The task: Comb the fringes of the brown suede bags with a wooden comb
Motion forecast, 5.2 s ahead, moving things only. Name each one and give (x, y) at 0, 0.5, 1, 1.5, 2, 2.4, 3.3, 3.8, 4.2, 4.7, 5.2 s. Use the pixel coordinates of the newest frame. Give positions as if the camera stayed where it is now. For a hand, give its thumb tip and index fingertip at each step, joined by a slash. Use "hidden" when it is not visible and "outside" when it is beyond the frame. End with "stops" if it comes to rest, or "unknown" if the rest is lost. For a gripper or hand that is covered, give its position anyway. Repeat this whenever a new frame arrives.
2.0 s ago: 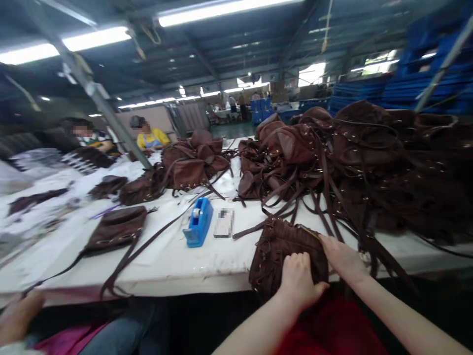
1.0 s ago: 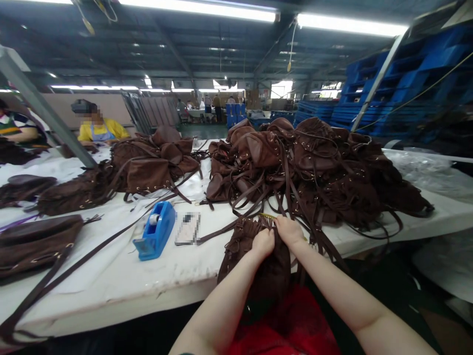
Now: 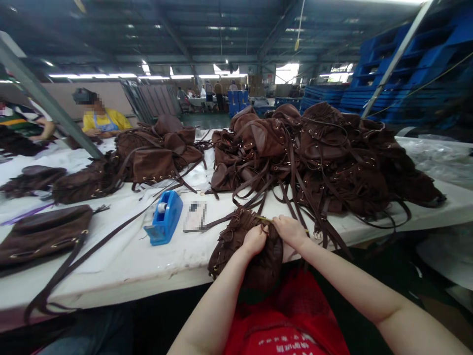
wooden comb: (262, 219) (272, 207) (277, 223) (282, 201) (288, 192) (269, 218) (270, 221) (262, 210) (266, 206) (268, 205) (260, 207)
brown suede fringed bag: (248, 251) (258, 250) (248, 252) (250, 251) (254, 253) (256, 253) (261, 257) (268, 255) (265, 253) (264, 255) (259, 252)
left hand: (267, 226)/(269, 234) (279, 240)/(276, 245) (271, 229)/(270, 241) (273, 222)/(272, 225) (290, 244)/(287, 248) (289, 269)/(297, 263) (261, 234)/(258, 222) (271, 222)/(271, 228) (270, 225)/(269, 229) stops
right hand: (276, 223)/(277, 225) (276, 212)/(278, 216) (288, 229)/(291, 233) (291, 209)/(291, 206) (292, 200)/(293, 205) (279, 224)/(278, 230) (282, 224)/(278, 221) (274, 213)/(272, 211) (274, 212)/(275, 214) (274, 211)/(277, 213) (265, 209)/(271, 214)

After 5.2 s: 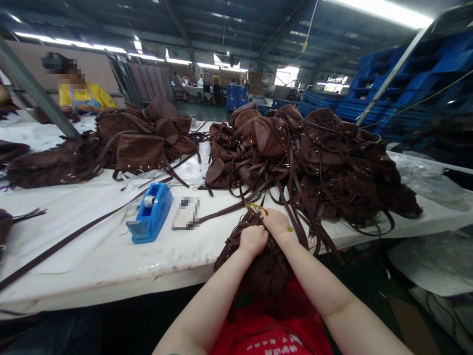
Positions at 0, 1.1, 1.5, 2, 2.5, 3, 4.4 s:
wooden comb: (256, 208) (284, 225) (266, 252) (289, 221) (315, 211) (301, 213) (299, 213)
brown suede fringed bag: (253, 254) (256, 251) (262, 249) (266, 247) (266, 247) (266, 250) (269, 253)
left hand: (266, 229)/(262, 234) (232, 204)/(234, 202) (238, 236)/(236, 228) (239, 236)/(238, 229) (239, 236)/(239, 229) (238, 236)/(238, 229) (253, 238)/(243, 236)
right hand: (262, 210)/(266, 216) (289, 234)/(290, 244) (285, 259)/(277, 248) (299, 232)/(295, 225) (314, 225)/(306, 223) (310, 221)/(309, 217) (305, 222)/(300, 227)

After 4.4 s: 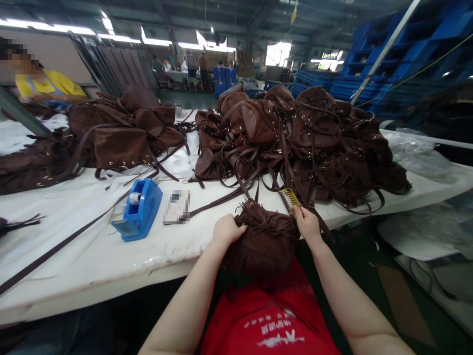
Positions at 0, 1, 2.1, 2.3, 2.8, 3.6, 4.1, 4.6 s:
wooden comb: (290, 199) (252, 248) (274, 207) (267, 219) (290, 266) (280, 241) (296, 221) (270, 240)
brown suede fringed bag: (262, 240) (249, 220) (249, 217) (248, 217) (251, 222) (254, 222) stops
left hand: (246, 227)/(236, 226) (231, 210)/(232, 208) (228, 209)/(228, 213) (227, 209)/(227, 212) (228, 210)/(229, 212) (291, 233)/(284, 240) unknown
right hand: (296, 207)/(292, 213) (258, 254)/(268, 252) (278, 216)/(283, 222) (270, 225)/(278, 229) (293, 280)/(299, 283) (283, 252)/(291, 260) (295, 236)/(296, 245) (275, 245)/(286, 246)

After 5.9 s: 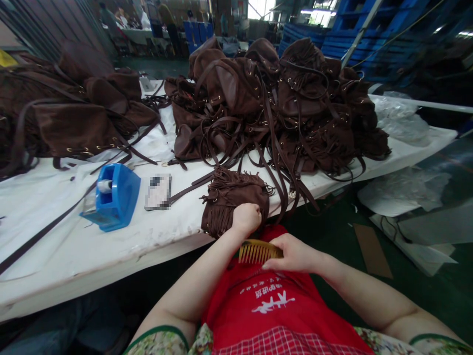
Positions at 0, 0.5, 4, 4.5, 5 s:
wooden comb: (259, 251) (266, 203) hidden hidden hidden
brown suede fringed bag: (234, 202) (235, 203) (122, 123) stops
brown suede fringed bag: (202, 141) (202, 141) (203, 140) (202, 140) (234, 234)
left hand: (258, 214)/(258, 220) (203, 199)/(197, 196) (220, 142)/(210, 138) (228, 151)/(225, 156) (209, 250)/(204, 268)
right hand: (265, 265)/(275, 262) (277, 209)/(275, 217) unknown

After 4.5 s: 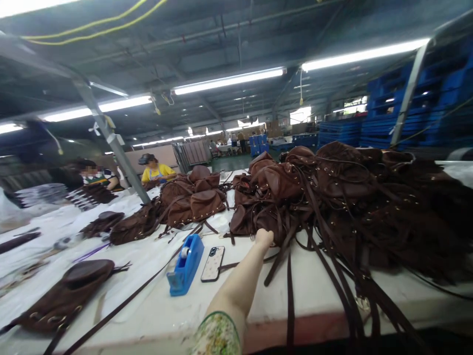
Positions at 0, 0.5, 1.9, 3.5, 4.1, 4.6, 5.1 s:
wooden comb: hidden hidden (289, 240) (300, 338) (319, 318) (336, 352) outside
brown suede fringed bag: (256, 222) (285, 354) (288, 300) (249, 351) outside outside outside
left hand: (277, 233)/(275, 237) outside (270, 284)/(262, 272) outside (231, 320)/(237, 312) outside outside

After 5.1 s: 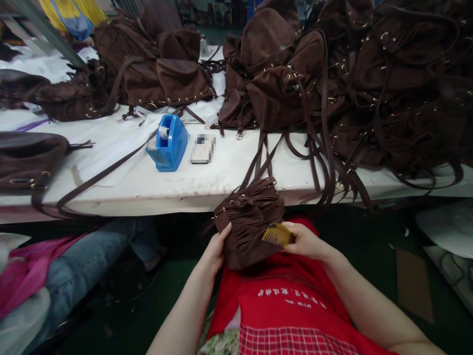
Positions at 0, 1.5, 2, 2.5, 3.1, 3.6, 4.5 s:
wooden comb: (278, 236) (258, 250) (259, 253) (272, 238) (263, 239) (263, 220) (267, 229)
brown suede fringed bag: (250, 225) (221, 259) (221, 259) (233, 249) (242, 247) (239, 234) (240, 253)
right hand: (279, 250)/(274, 241) (259, 262)/(257, 257) (261, 261)/(259, 260) (278, 249)/(273, 240) (276, 244)/(270, 236) (276, 229)/(269, 217) (278, 234)/(278, 243)

